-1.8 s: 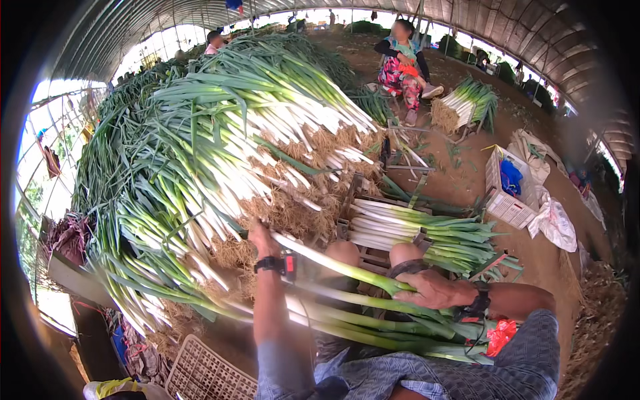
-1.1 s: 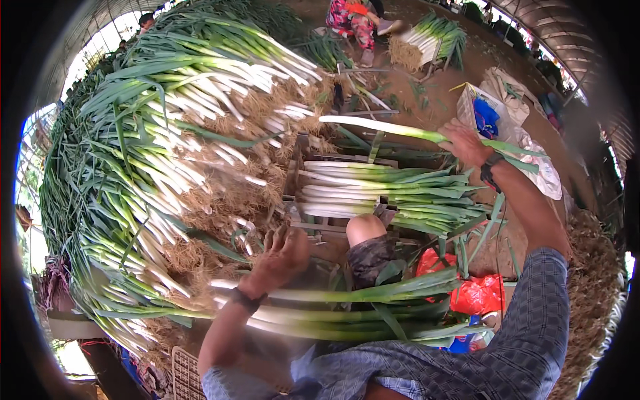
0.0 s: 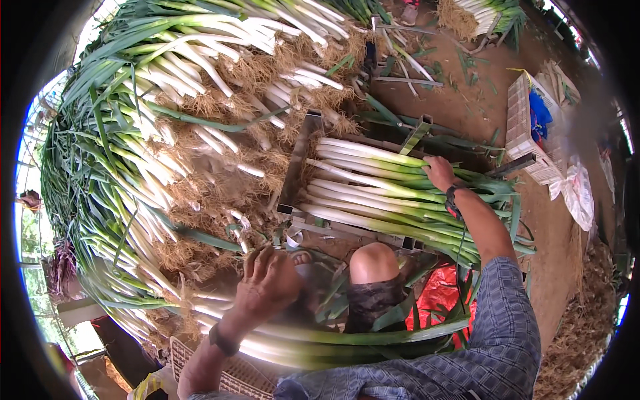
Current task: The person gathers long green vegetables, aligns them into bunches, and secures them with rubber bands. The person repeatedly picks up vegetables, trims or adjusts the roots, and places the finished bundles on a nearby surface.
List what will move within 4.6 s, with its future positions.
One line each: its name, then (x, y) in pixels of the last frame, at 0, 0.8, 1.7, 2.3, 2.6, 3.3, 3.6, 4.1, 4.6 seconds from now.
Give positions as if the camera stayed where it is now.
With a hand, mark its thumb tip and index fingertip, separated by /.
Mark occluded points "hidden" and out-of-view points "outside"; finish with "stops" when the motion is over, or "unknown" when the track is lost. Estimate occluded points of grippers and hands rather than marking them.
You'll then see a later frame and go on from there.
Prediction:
single long leek: (405, 160) (402, 207) (402, 207) (402, 207) (402, 207) hidden hidden hidden hidden
single long leek: (335, 336) (318, 327) (366, 316) (432, 231) (455, 156) (412, 158) stops
small bunch of trimmed leeks: (325, 355) (325, 355) (325, 355) (325, 355) (325, 355) (325, 355) (325, 355) (316, 355) (322, 342)
left hand: (295, 296)/(284, 252) (315, 327)/(319, 324) (210, 266)/(197, 260) (200, 238)/(201, 238) (299, 296)/(297, 266) (294, 297)/(287, 272) (294, 294)/(291, 268) (296, 366)/(299, 357) (232, 336)/(242, 327)
right hand: (423, 168)/(424, 157) (366, 349)/(361, 331) (392, 344)/(394, 325) (470, 267)/(475, 245) (472, 170)/(471, 153) (427, 167)/(428, 154) (425, 164)/(427, 149) (331, 353)/(325, 338) (334, 355)/(333, 339)

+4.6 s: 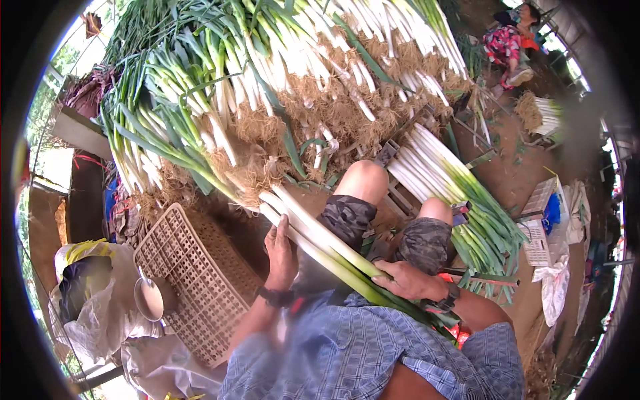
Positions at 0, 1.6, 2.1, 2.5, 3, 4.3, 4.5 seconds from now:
small bunch of trimmed leeks: (355, 272) (364, 269) (379, 258) (378, 260) (448, 249) (431, 205) (437, 214)
left hand: (282, 219)/(294, 218) (237, 123)/(237, 116) (349, 174)/(348, 177) (352, 174)/(351, 173) (422, 158)/(429, 166) (398, 175)/(389, 166) (408, 178)/(415, 162)
right hand: (374, 281)/(372, 269) (369, 292)/(382, 268) (382, 287)/(391, 267) (380, 295)/(388, 273) (450, 289)/(454, 278) (446, 221)/(448, 217) (448, 226)/(448, 221)

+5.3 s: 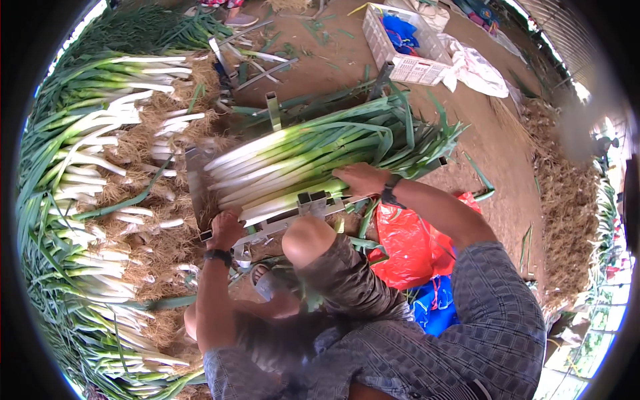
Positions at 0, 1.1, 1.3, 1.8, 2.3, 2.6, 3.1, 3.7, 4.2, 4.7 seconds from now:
small bunch of trimmed leeks: (320, 190) (313, 187) (306, 191) (326, 188) (326, 190) (318, 190) (320, 188) (294, 236) stops
bunch of leafy leeks with roots: (172, 394) (172, 394) (172, 394) (172, 394) (172, 394) (172, 394) (172, 394) (172, 394) (183, 373) (189, 377)
loose green leek leaf: hidden (349, 147) (281, 164) (476, 68) hidden hidden hidden hidden hidden hidden
left hand: (245, 222)/(241, 213) (283, 209)/(281, 194) (279, 211)/(278, 196) (283, 205)/(280, 191) (277, 207)/(272, 191) (269, 211)/(268, 198) (265, 212)/(264, 200) (233, 275)/(222, 259) (216, 349)/(215, 354) (213, 328)/(218, 330)
right hand: (348, 194)/(338, 176) (341, 145)/(344, 141) (279, 162)/(277, 158) (494, 92)/(496, 91) (357, 174)/(348, 153) (350, 185)/(343, 171) (345, 186)/(337, 174) (330, 213)/(319, 192) (281, 242)/(265, 219) (273, 242)/(257, 222)

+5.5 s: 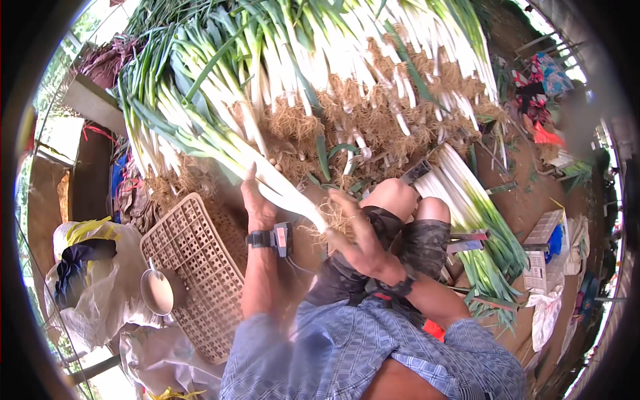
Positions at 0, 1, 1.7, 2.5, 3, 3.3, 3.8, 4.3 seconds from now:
bunch of leafy leeks with roots: (230, 155) (255, 80) (314, 59) (320, 57) (318, 66) (302, 70) (308, 69) (311, 70)
few leafy leeks with roots: hidden hidden (231, 57) (231, 57) (231, 57) (231, 57) (231, 57) (223, 67)
left hand: (252, 163)/(265, 160) (267, 87)/(292, 73) (233, 97)/(221, 108) (235, 94)/(225, 106) (229, 116)/(230, 120) (258, 150)/(252, 152) (231, 130)/(221, 138) (226, 108)/(218, 116)
right hand: (327, 232)/(333, 196) (357, 226)/(356, 201) (308, 166)/(304, 170) (308, 162)/(305, 163) (303, 164)/(299, 166) (292, 167)/(292, 171) (294, 166)/(295, 171) (299, 165)/(298, 168)

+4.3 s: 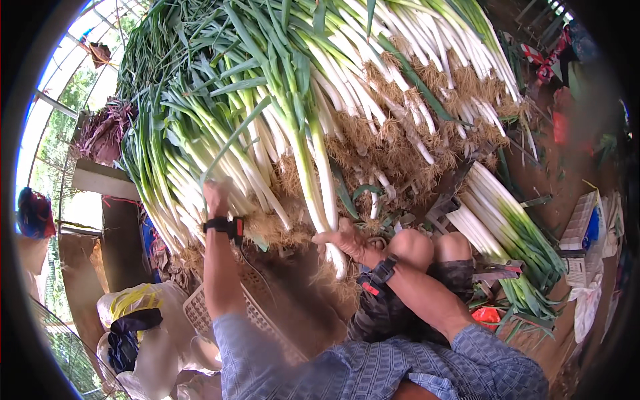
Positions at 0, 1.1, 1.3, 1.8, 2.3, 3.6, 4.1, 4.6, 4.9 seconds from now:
bunch of leafy leeks with roots: (305, 135) (314, 120) (278, 142) (301, 133) (303, 128) (263, 182) (287, 211) (277, 212) (281, 213)
few leafy leeks with roots: (208, 155) (212, 192) (161, 221) (207, 166) (208, 162) (252, 271) hidden hidden hidden
left hand: (234, 171)/(229, 179) (268, 219)/(264, 215) (203, 220)/(201, 225) (262, 170)/(244, 174) (249, 175)/(251, 183) (307, 260)/(325, 245) (312, 257)/(324, 244) (317, 262)/(324, 253) (318, 260)/(325, 253)
right hand: (318, 235)/(319, 233) (324, 230)/(327, 228) (313, 240)/(316, 238) (317, 237)/(320, 238) (318, 234)/(319, 231) (329, 254)/(324, 237) (341, 261)/(336, 246) (325, 249)/(321, 240) (327, 251)/(324, 241)

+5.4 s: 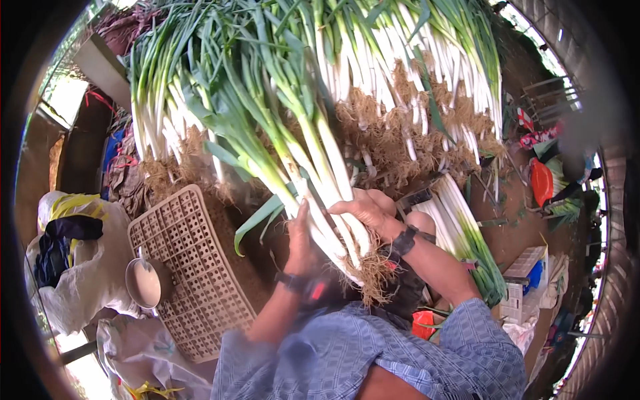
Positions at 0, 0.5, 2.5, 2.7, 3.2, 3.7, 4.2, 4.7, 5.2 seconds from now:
bunch of leafy leeks with roots: (285, 150) (301, 165) (322, 175) (317, 174) (318, 176) (324, 176) (320, 176) stops
left hand: (302, 200)/(318, 198) (338, 216)/(353, 212) (301, 168)/(293, 163) (285, 152)/(278, 137) (347, 218)/(325, 195) (301, 178)/(302, 176) (352, 228)/(333, 222) (293, 188)/(297, 193) (286, 197)/(288, 199)
right hand: (330, 209)/(323, 197) (355, 238)/(345, 200) (379, 246)/(374, 216) stops

